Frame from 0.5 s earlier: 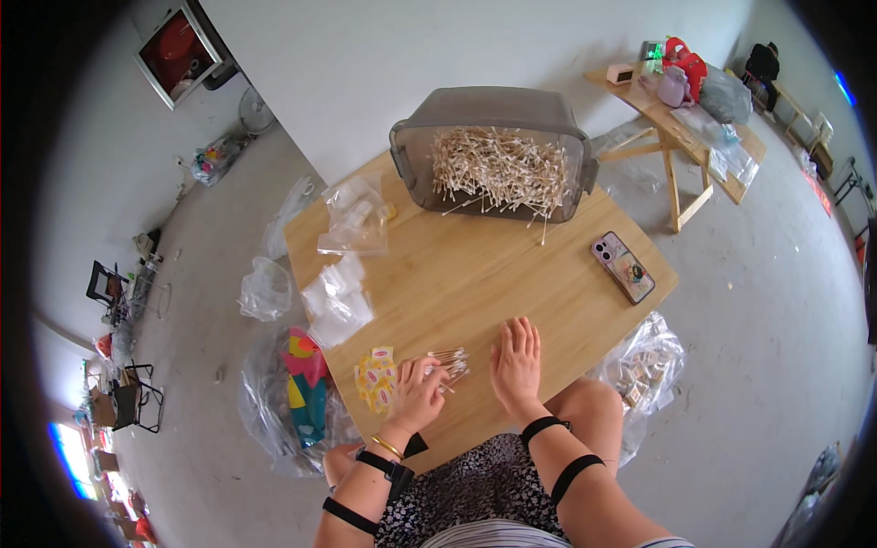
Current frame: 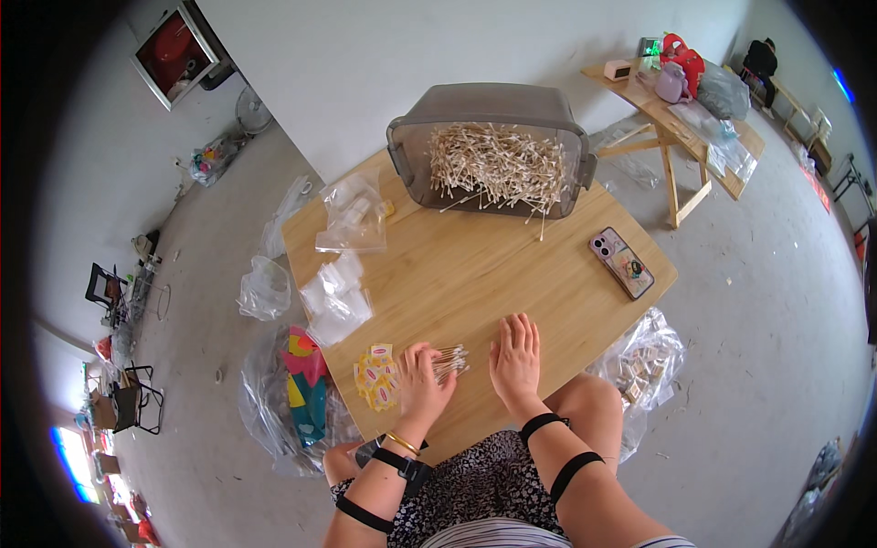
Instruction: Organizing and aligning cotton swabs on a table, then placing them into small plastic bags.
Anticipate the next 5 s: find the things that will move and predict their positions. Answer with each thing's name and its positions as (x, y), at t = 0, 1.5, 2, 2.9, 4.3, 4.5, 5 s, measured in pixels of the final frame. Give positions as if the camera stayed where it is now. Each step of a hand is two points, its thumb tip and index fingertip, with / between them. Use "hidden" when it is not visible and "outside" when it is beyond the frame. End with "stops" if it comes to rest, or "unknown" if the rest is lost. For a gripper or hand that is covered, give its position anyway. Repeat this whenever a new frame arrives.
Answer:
left hand: (450, 374)/(441, 360) (479, 407)/(454, 365) (473, 373)/(441, 328) (474, 386)/(440, 342) (433, 355)/(427, 335) (459, 370)/(444, 344) (480, 362)/(437, 324)

